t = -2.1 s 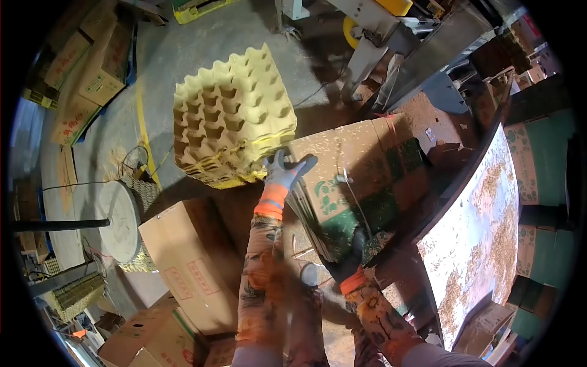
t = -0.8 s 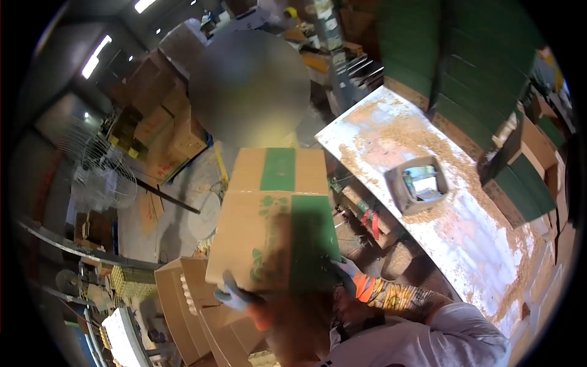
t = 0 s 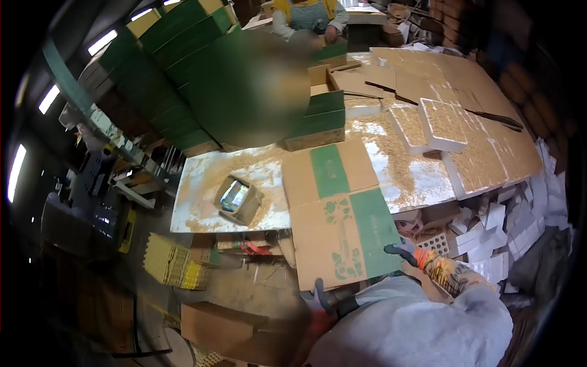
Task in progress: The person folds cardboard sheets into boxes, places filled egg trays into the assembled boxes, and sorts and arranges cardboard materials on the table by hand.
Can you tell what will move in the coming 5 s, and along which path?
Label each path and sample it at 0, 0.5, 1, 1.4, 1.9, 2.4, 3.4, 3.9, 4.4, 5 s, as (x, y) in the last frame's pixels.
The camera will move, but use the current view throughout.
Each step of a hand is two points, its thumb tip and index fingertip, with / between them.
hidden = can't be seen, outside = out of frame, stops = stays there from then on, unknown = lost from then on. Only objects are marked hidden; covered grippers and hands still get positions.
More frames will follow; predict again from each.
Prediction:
stack of flattened green and brown cartons: (338, 213) (353, 181) (375, 145) (409, 108) stops
green and brown cardboard box: hidden hidden hidden (375, 144) (383, 125) (378, 109) (363, 123) (352, 144) (348, 131) (342, 139)
left hand: (312, 283)/(321, 273) (379, 239)/(380, 234) (397, 212)/(394, 204) (358, 184)/(355, 157) (339, 151)/(346, 133) (346, 93)/(341, 95) (328, 116)/(320, 107) (315, 135)/(295, 138) (309, 162)/(306, 157) (302, 141)/(292, 129)
right hand: (389, 251)/(383, 241) (401, 172)/(396, 175) (387, 198)/(375, 174) (399, 160)/(386, 153) (400, 125)/(392, 117) (377, 114)/(371, 82) (401, 124)/(378, 107) (394, 160)/(373, 126) (394, 148)/(395, 124) (446, 108)/(446, 107)

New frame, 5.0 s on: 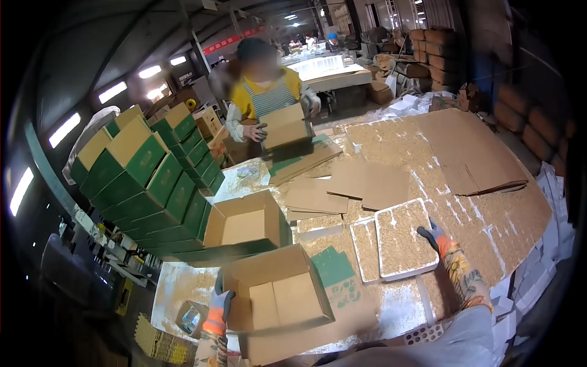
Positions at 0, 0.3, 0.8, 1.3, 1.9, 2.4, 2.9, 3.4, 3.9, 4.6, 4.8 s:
green and brown cardboard box: (275, 292) (281, 295) (232, 312) (283, 307) (285, 299) (285, 299) (285, 299) (278, 302) (290, 297) (292, 301) (295, 289)
white foam egg tray filled with husks: (405, 239) (373, 223) (274, 308) (277, 312) (292, 306) (292, 306) (292, 306) (292, 306) hidden hidden hidden
brown cardboard liner sheet: (383, 186) (383, 186) (383, 186) (383, 186) (383, 186) (381, 188) (312, 200) (267, 311) (258, 311) (292, 309) (291, 297)
small colorful QR code card: hidden hidden hidden hidden hidden (175, 290) (287, 315) hidden hidden hidden hidden
left hand: (231, 295)/(225, 280) (242, 294)/(240, 284) (228, 284)/(229, 272) (235, 278)/(236, 269) (189, 317)/(186, 315) (173, 297)/(173, 296) (218, 277)/(209, 259) (217, 291)/(210, 274) (226, 288)/(234, 278) (254, 305)/(257, 282) (260, 296)/(253, 269)
right hand: (418, 229)/(422, 218) (396, 208)/(389, 196) (267, 290)/(252, 271) (275, 300)/(265, 281) (294, 243)/(296, 232) (357, 211)/(379, 193) (345, 228)/(336, 217) (304, 326)/(295, 314) (300, 298)/(295, 277) (332, 307)/(330, 292) (342, 287)/(342, 269)

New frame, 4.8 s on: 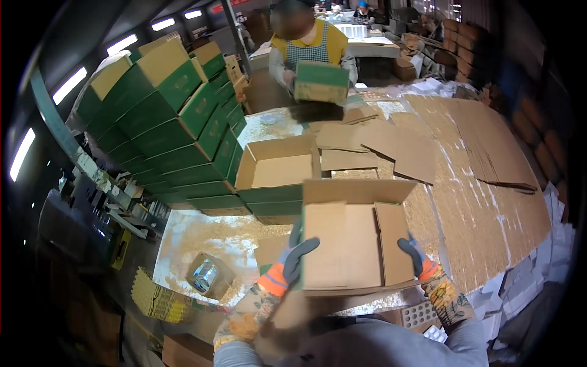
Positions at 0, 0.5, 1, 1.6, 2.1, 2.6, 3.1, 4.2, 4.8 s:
green and brown cardboard box: (356, 239) (306, 140) (269, 154) stops
green and brown cardboard box: hidden hidden hidden (337, 271) (283, 232) (300, 256) (300, 266) (294, 256) (298, 254)
brown cardboard liner sheet: (360, 246) (306, 139) (269, 152) stops
left hand: (311, 246)/(304, 215) (230, 187)/(242, 181) (297, 284)/(293, 255) (265, 322)/(275, 295) (222, 261)/(212, 223) (279, 275)/(241, 235) (268, 279)/(258, 273) (258, 254)/(255, 229) (258, 258)/(258, 231)
right hand: (401, 240)/(394, 223) (341, 148)/(341, 142) (337, 200)/(345, 187) (338, 288)/(341, 277) (375, 300)/(372, 292) (343, 269)/(335, 235) (350, 271)/(353, 230) (418, 202)/(432, 201) (422, 189)/(427, 169)

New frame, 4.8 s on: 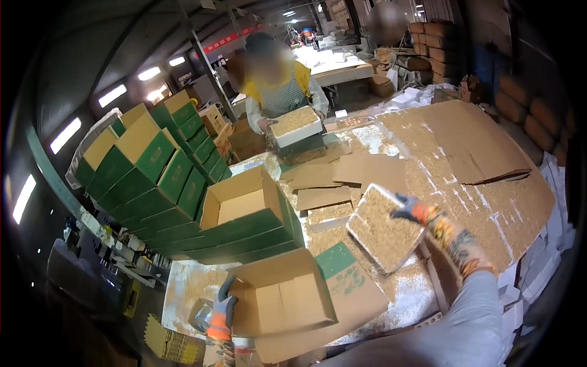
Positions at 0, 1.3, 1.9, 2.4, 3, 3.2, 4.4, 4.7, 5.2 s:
green and brown cardboard box: (282, 294) (309, 276) (292, 289) (292, 289) (292, 289) (292, 289) (333, 223) (292, 153) (228, 188)
white foam egg tray filled with husks: (386, 228) (283, 294) (295, 306) (324, 291) (324, 291) (324, 291) hidden hidden hidden
brown cardboard liner sheet: (382, 172) (382, 172) (382, 172) (391, 194) (261, 288) (278, 287) (336, 233) (284, 152) (226, 187)
left hand: (236, 300)/(235, 278) (240, 281)/(235, 268) (205, 310)/(199, 307) (185, 284)/(184, 281) (180, 287)/(170, 264) (264, 310)/(261, 282) (234, 249)/(246, 239) (199, 235)/(205, 227) (280, 323)/(268, 292)
right hand: (391, 216)/(397, 193) (292, 279)/(276, 266) (264, 310)/(253, 294) (386, 217)/(386, 201) (310, 272)/(290, 274) (312, 272)/(299, 278) (379, 225)/(368, 219) (350, 178)/(342, 174) (293, 230)/(292, 211)

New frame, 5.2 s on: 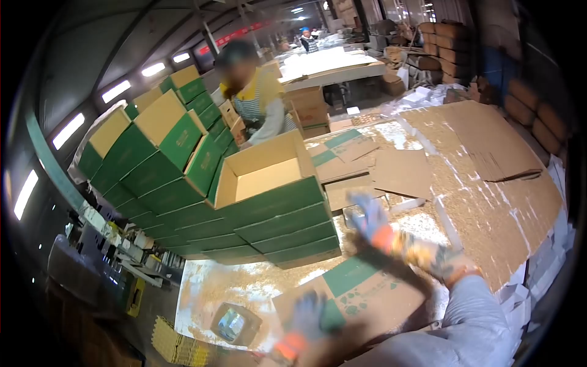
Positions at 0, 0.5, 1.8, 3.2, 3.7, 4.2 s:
green and brown cardboard box: hidden (362, 290) (343, 301) (339, 289) (345, 294) (319, 313)
white foam egg tray filled with husks: (477, 234) (477, 234) (477, 234) (489, 266) (422, 219) (355, 286)
left hand: (331, 326)/(318, 294) (333, 358)/(337, 331) (323, 320)/(273, 292) (305, 300)/(301, 284) (305, 293)/(292, 276) (290, 293)/(284, 285)
right hand: (348, 224)/(347, 204) (388, 315)/(380, 310) (379, 309)/(364, 286) (496, 288)/(492, 288) (469, 235)/(456, 226) (391, 276)/(376, 265)

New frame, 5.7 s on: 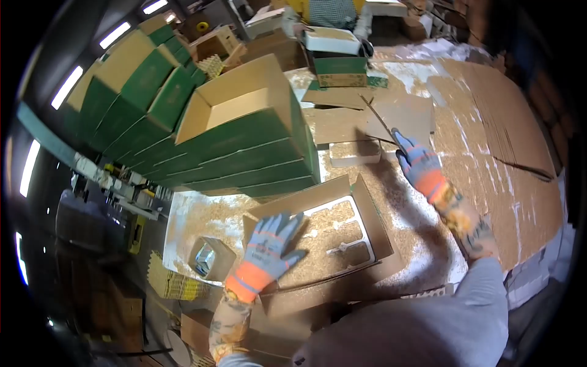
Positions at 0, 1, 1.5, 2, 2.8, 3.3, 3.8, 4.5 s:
green and brown cardboard box: (321, 239) (321, 239) (321, 239) (321, 239) (306, 243) (321, 238) (396, 72) (232, 61)
brown cardboard liner sheet: (382, 124) (372, 139) (277, 174) (277, 186) (296, 254) (322, 246) hidden hidden
small colorful QR code card: hidden (207, 234) (300, 245) (278, 251) hidden hidden hidden hidden
left hand: (291, 248)/(284, 217) (200, 243)/(201, 235) (285, 234)/(275, 228) (274, 239)/(267, 229) (206, 238)/(193, 230) (288, 256)/(277, 231) (191, 155)/(172, 150) (297, 273)/(284, 240)
right hand: (402, 160)/(396, 137) (389, 216)/(378, 195) (335, 226)/(303, 206) (331, 235)/(298, 216) (354, 224)/(345, 205) (357, 241)/(355, 227) (401, 131)/(394, 120) (342, 159)/(343, 145)

